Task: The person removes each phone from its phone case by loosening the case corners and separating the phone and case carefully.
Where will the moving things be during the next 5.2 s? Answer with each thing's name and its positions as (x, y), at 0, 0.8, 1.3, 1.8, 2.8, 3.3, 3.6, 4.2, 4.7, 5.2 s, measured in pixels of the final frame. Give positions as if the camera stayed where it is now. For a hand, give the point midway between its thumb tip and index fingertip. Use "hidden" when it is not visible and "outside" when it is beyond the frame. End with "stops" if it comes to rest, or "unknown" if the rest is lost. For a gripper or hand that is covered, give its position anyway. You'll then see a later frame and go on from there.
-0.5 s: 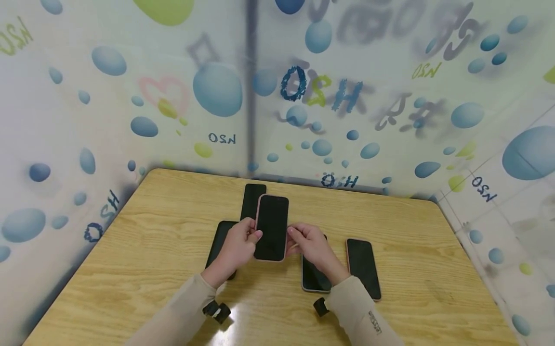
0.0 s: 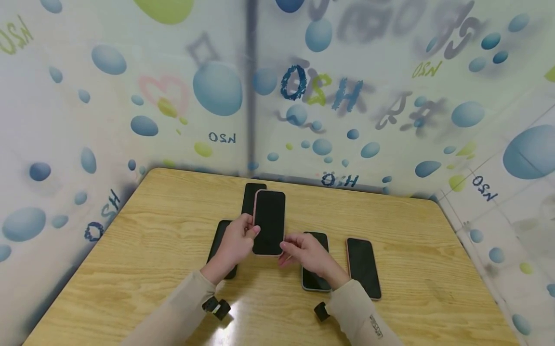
pink phone case: (269, 223) (270, 223) (273, 225) (270, 225) (270, 227) (272, 229) (270, 228) (256, 225) stops
right hand: (274, 248) (270, 250) (270, 249) (268, 252) (272, 260) (270, 259) (272, 259) (277, 253) (278, 251) (280, 248)

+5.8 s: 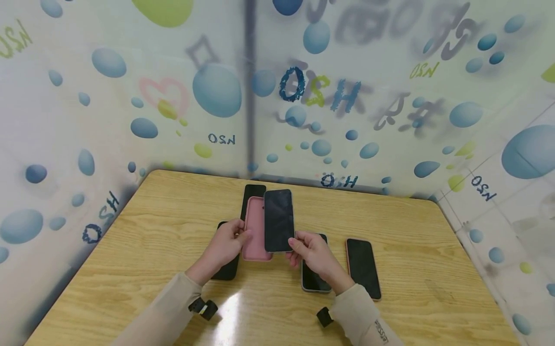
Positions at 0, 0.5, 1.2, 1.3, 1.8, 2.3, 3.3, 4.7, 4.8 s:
black smartphone: (279, 220) (284, 218) (288, 213) (289, 213) (290, 211) (291, 211) (288, 210) stops
right hand: (285, 246) (289, 242) (293, 236) (293, 235) (293, 232) (292, 229) (286, 225) (289, 222) (291, 220)

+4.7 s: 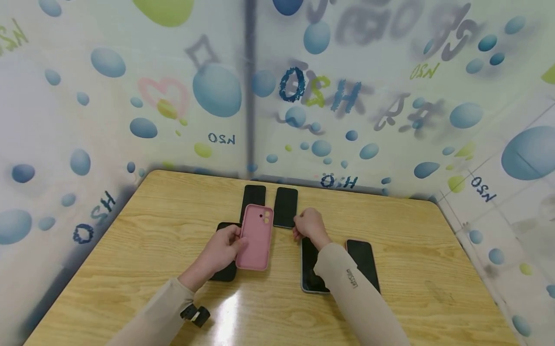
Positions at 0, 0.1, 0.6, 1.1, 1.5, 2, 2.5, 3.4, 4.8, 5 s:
pink phone case: (255, 237) (255, 238) (259, 243) (262, 249) (262, 253) (264, 255) (264, 258) (264, 259) (264, 242) (264, 242)
left hand: (240, 241) (242, 241) (244, 245) (248, 250) (249, 253) (251, 255) (248, 259) (257, 254) (281, 255) (280, 255)
right hand: (289, 223) (290, 221) (292, 218) (296, 217) (301, 219) (306, 220) (307, 221) (319, 234) (315, 254) (315, 254)

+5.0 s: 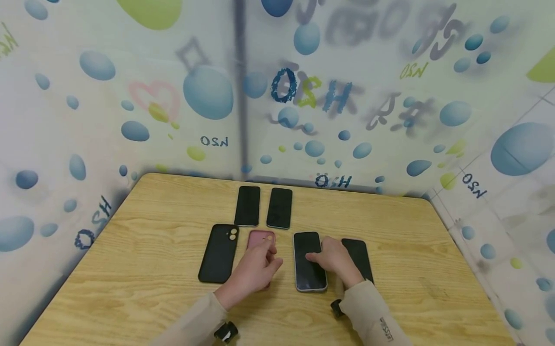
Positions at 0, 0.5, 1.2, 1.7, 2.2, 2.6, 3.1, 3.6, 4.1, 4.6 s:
black smartphone: (310, 261) (307, 258) (299, 247) (293, 243) (291, 245) (293, 250) stops
light blue phone case: (310, 262) (307, 259) (299, 248) (293, 244) (291, 246) (293, 250) stops
left hand: (275, 256) (274, 252) (276, 253) (282, 252) (280, 253) (281, 262) (284, 263) (283, 263) stops
right hand: (310, 254) (311, 242) (307, 233) (301, 230) (300, 227) (302, 226) (306, 232) stops

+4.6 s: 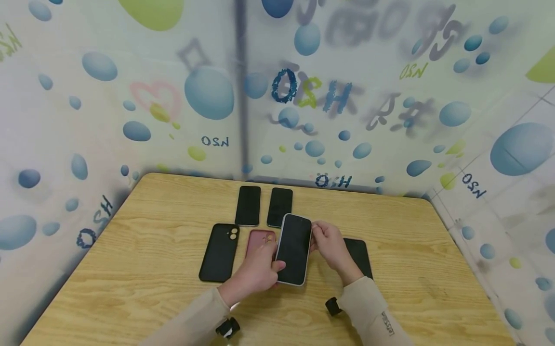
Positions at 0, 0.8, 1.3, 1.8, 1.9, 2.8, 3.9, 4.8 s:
black smartphone: (293, 250) (291, 245) (287, 238) stops
light blue phone case: (293, 250) (290, 245) (286, 238) stops
left hand: (280, 261) (278, 253) (273, 248) stops
right hand: (305, 230) (302, 227) (295, 235) (291, 248) (289, 250) stops

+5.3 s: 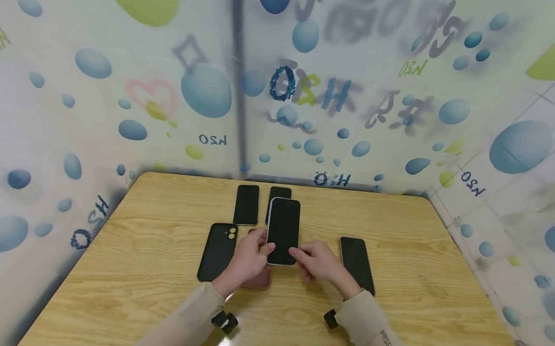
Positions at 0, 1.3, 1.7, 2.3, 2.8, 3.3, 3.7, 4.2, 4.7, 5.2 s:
black smartphone: (284, 232) (283, 228) (283, 228) (286, 226) (293, 223) (299, 218) (306, 213) (313, 209) stops
light blue phone case: (283, 232) (282, 229) (282, 229) (271, 231) (273, 230) (279, 233) (283, 237) (284, 240) stops
left hand: (269, 243) (270, 243) (271, 243) (272, 240) (269, 241) (271, 243) (272, 249) (274, 251) (276, 253) (277, 255)
right hand: (290, 261) (290, 257) (291, 257) (295, 249) (300, 246) (307, 241) (312, 237) (317, 231) (322, 226) (320, 226)

